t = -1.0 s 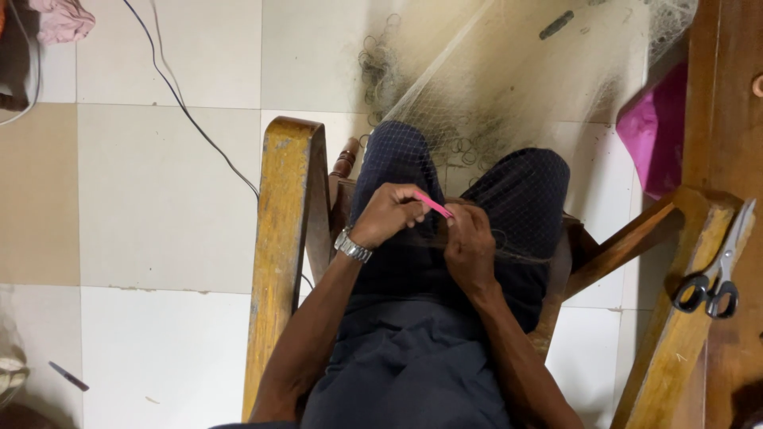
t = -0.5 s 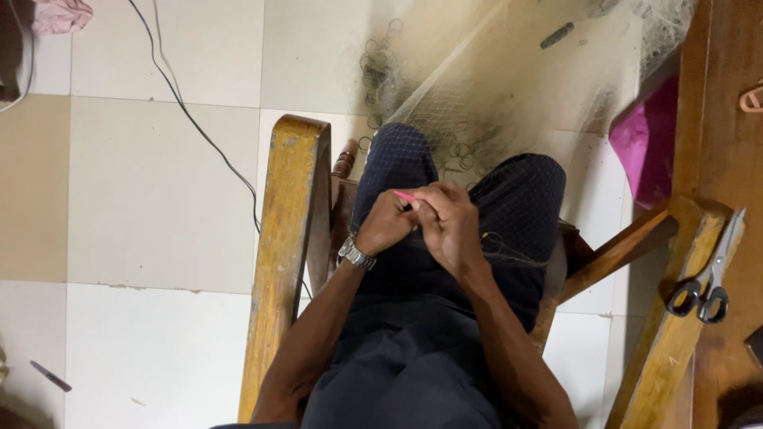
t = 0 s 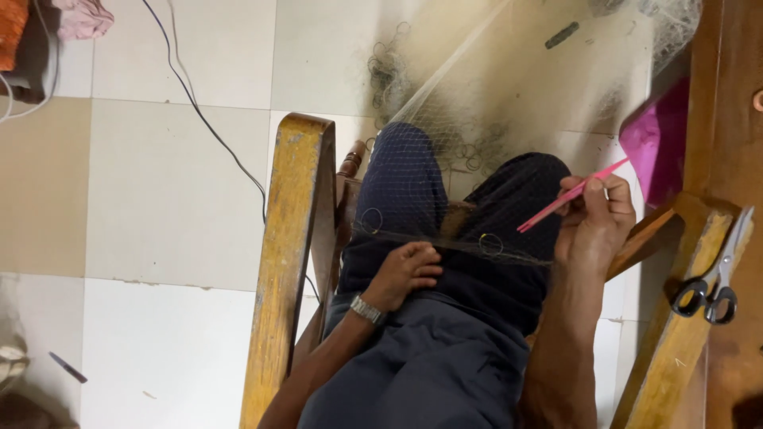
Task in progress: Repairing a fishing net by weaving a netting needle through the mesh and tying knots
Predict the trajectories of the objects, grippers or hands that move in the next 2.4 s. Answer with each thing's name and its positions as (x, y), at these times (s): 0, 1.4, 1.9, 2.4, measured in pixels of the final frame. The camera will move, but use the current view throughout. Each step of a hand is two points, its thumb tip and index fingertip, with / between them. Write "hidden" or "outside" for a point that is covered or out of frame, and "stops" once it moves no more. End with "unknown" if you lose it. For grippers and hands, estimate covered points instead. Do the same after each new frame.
pink netting needle: (572, 194) (340, 308) (384, 241) (465, 246)
left hand: (431, 246)/(434, 246) (441, 243)/(438, 231) (436, 233)/(440, 234) (433, 231)/(436, 243)
right hand: (591, 178)/(593, 186) (341, 298)/(342, 296) (371, 251)/(368, 240) (479, 248)/(471, 242)

